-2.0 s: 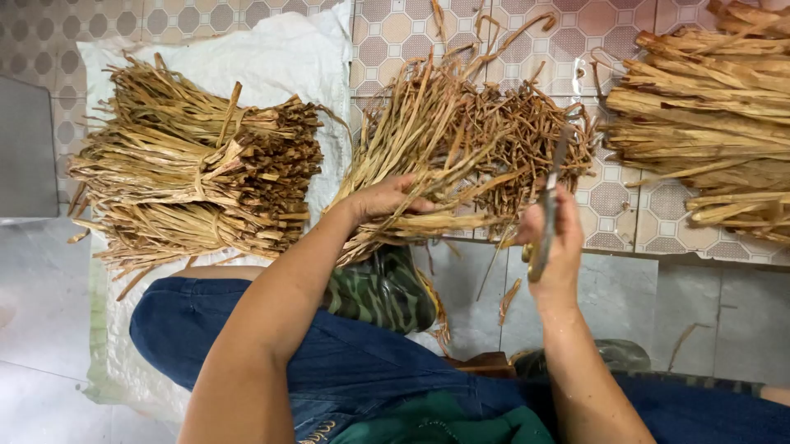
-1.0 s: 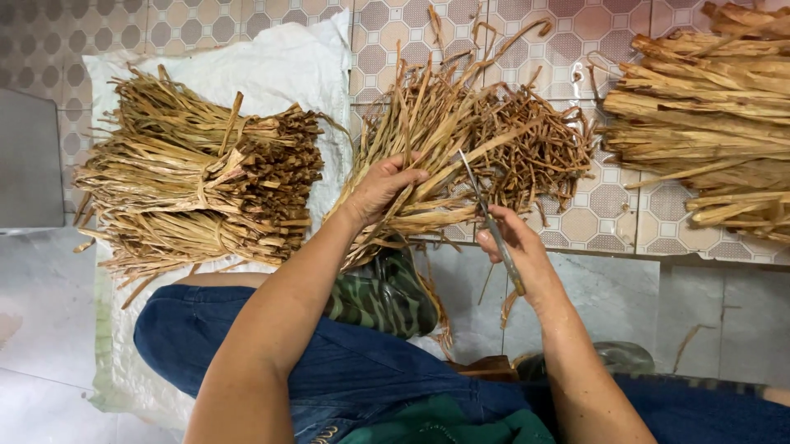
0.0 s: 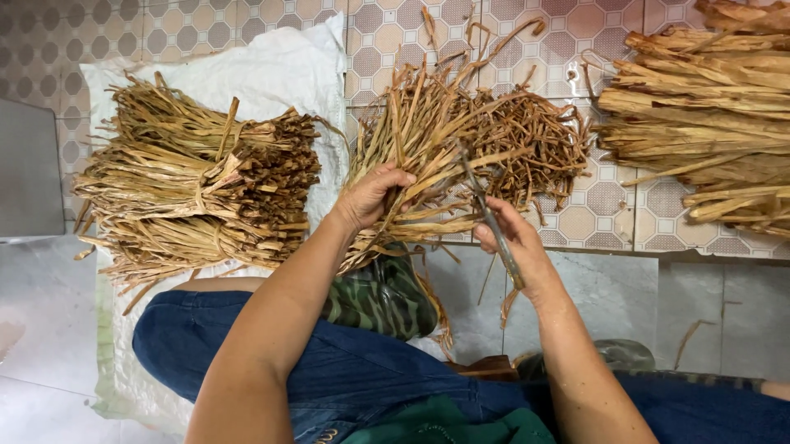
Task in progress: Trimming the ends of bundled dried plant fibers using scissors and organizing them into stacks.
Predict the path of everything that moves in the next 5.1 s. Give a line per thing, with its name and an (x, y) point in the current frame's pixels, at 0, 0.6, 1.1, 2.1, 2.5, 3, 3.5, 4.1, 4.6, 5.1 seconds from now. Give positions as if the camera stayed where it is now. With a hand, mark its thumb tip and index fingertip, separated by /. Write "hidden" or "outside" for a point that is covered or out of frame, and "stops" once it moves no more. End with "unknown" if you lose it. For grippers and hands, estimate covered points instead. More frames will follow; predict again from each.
metal scissors: (485, 210) (495, 207) (524, 207) (549, 198) (533, 199) (504, 219) (584, 189) (484, 221) stops
left hand: (412, 175)/(411, 177) (430, 188)/(440, 182) (423, 183)/(434, 175) (429, 189)/(437, 171) (432, 199)/(442, 181) (443, 218)/(455, 208) (419, 175)/(431, 164) (424, 178)/(436, 174) (431, 177)/(441, 172) (434, 173)/(444, 167)
right hand: (478, 230)/(479, 205) (479, 225)/(488, 195) (511, 213)/(511, 200) (525, 205)/(523, 198) (522, 205)/(516, 203) (486, 234)/(495, 207) (566, 191)/(560, 188) (485, 217)/(464, 223) (484, 220)/(477, 235) (486, 211)/(480, 226)

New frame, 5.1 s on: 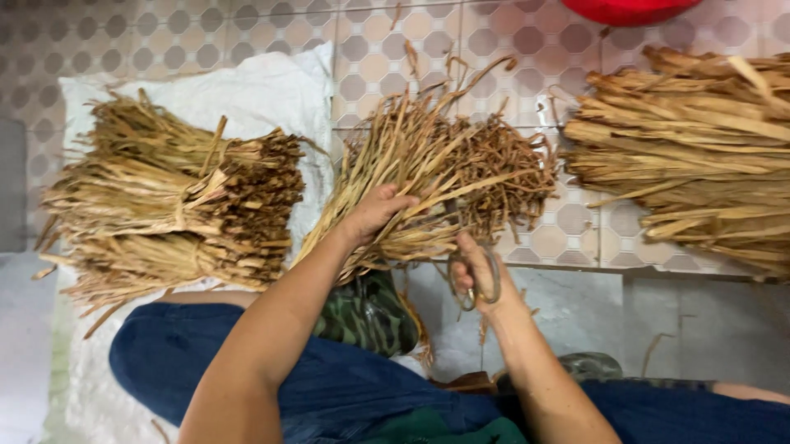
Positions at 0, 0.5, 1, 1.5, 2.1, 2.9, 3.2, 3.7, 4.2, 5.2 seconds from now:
metal scissors: (467, 247) (479, 250) (479, 253) (534, 213) (413, 310) (420, 313) (424, 299) (474, 250) (448, 248) (449, 255)
loose bunch of dried plant fibers: (385, 195) (391, 203) (395, 196) (358, 216) (361, 216) (369, 221) (368, 220) (367, 219) (371, 219) (373, 224)
left hand: (416, 199)/(425, 193) (431, 202)/(440, 200) (428, 198)/(435, 196) (434, 275)/(415, 250) (395, 214)/(361, 193) (403, 261)/(411, 237) (410, 238)/(418, 221) (396, 201)/(403, 205) (399, 205)/(401, 205) (411, 216)/(412, 211)
right hand: (464, 234)/(458, 248) (478, 230)/(472, 245) (460, 231)/(466, 230) (517, 227)/(536, 204) (410, 316)/(413, 312) (421, 321)/(416, 311) (431, 309)/(426, 288) (460, 271)/(472, 245) (436, 268)/(454, 237) (437, 268)/(451, 244)

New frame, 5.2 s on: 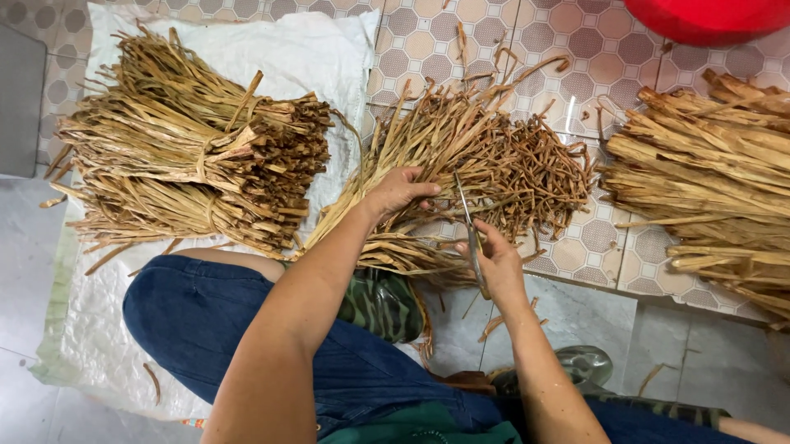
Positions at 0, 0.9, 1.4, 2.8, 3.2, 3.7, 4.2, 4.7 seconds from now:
metal scissors: (472, 234) (487, 236) (514, 224) (477, 226) (520, 218) (536, 214) (536, 214) (541, 218)
left hand: (439, 189)/(439, 184) (430, 178)/(429, 173) (439, 192)/(438, 192) (453, 213)/(448, 216) (447, 205)/(446, 205) (449, 207)/(448, 204) (443, 199)/(443, 200) (460, 222)/(464, 220)
right hand: (459, 245)/(474, 223) (472, 240)/(476, 230) (494, 228)/(504, 217) (456, 241)/(480, 219) (497, 222)/(510, 213) (510, 218)/(517, 210) (517, 213)/(517, 211) (518, 215)/(536, 199)

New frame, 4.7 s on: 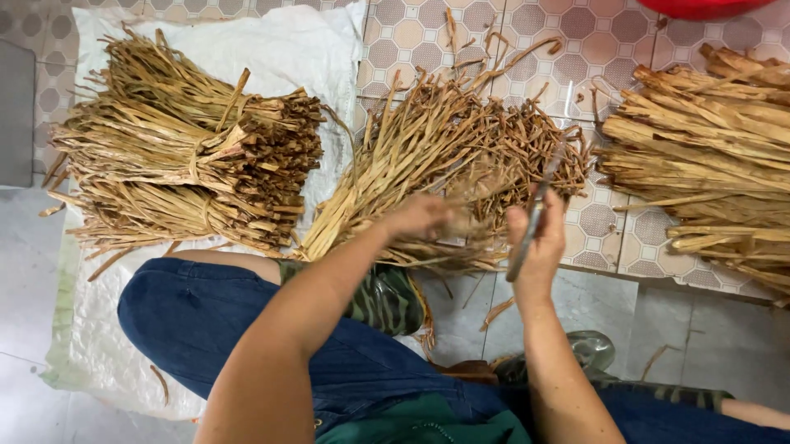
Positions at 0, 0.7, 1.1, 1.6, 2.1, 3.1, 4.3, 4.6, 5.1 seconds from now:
metal scissors: (536, 210) (435, 293) (434, 295) (437, 295) (449, 272) (491, 226) (476, 247) (481, 223) (507, 218)
loose bunch of dried plant fibers: (383, 187) (381, 190) (384, 188) (384, 197) (389, 193) (393, 195) stops
left hand: (456, 217)/(460, 214) (437, 202)/(411, 181) (424, 216)/(425, 197) (467, 262)/(474, 256) (435, 196)/(440, 192) (439, 183)/(443, 193) (431, 176)/(430, 174) (429, 171)/(428, 174) (432, 180)/(430, 183)
right hand: (512, 207)/(530, 190) (430, 289)/(438, 289) (431, 289)/(437, 290) (435, 292)/(441, 298) (445, 268)/(447, 271) (474, 237)/(495, 216) (458, 245)/(466, 243) (472, 224)/(469, 223) (494, 216)/(487, 221)

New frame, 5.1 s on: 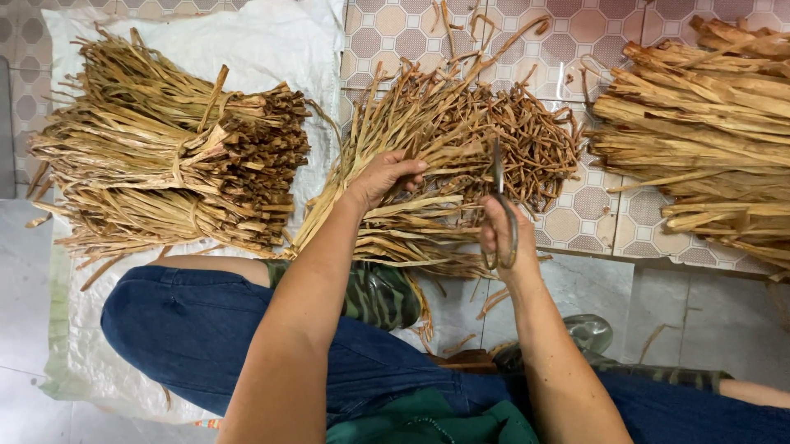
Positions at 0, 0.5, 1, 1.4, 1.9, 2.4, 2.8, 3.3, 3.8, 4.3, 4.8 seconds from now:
metal scissors: (500, 203) (452, 231) (438, 283) (438, 279) (455, 250) (489, 200) (476, 204) (478, 211) (539, 187) (535, 194) (483, 212)
loose bunch of dried plant fibers: (389, 183) (379, 186) (372, 185) (371, 178) (387, 186) (384, 185) (385, 189) (384, 191) (383, 187) (385, 191) (389, 192)
left hand: (423, 167)/(421, 170) (436, 225)/(442, 222) (414, 181)/(372, 126) (364, 140)/(348, 134) (431, 179)/(433, 177) (425, 161)/(425, 173) (437, 178)/(434, 177) (436, 189)/(431, 164) (429, 173)/(423, 172) (434, 192)/(439, 169) (427, 199)/(441, 170)
right hand: (486, 201)/(479, 207) (441, 239)/(458, 219) (435, 283)/(435, 271) (444, 276)/(437, 262) (450, 255)/(451, 248) (471, 217)/(479, 193) (459, 218)/(480, 190) (461, 220)/(472, 202) (516, 189)/(522, 180) (517, 190)/(519, 188) (465, 221)/(484, 205)

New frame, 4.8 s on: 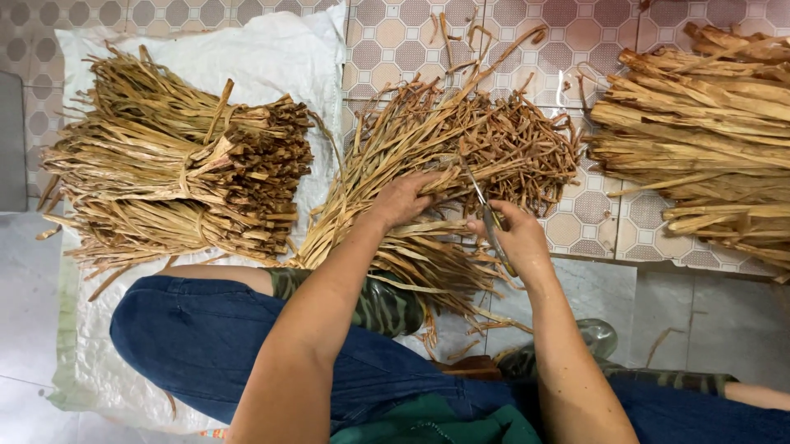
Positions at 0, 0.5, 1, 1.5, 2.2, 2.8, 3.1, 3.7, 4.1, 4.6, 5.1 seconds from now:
metal scissors: (486, 215) (490, 216) (487, 219) (496, 208) (467, 225) (442, 231) (459, 218) (458, 213) (505, 207) (462, 218) (473, 221)
left hand: (431, 203)/(444, 175) (430, 198)/(447, 168) (437, 200)/(452, 172) (428, 172)/(425, 175) (411, 156)/(413, 171) (415, 159)/(414, 160) (422, 165)/(414, 159) (424, 164)/(416, 166) (422, 161)/(416, 166) (423, 162)/(416, 166) (432, 173)/(426, 173)
right hand: (468, 225)/(487, 208) (471, 223)/(489, 207) (467, 225)/(482, 213) (473, 208)/(485, 198) (446, 226)/(450, 228) (432, 235)/(432, 239) (442, 230)/(443, 227) (449, 213)/(443, 217) (483, 205)/(480, 203) (447, 221)/(447, 223) (455, 221)/(456, 219)

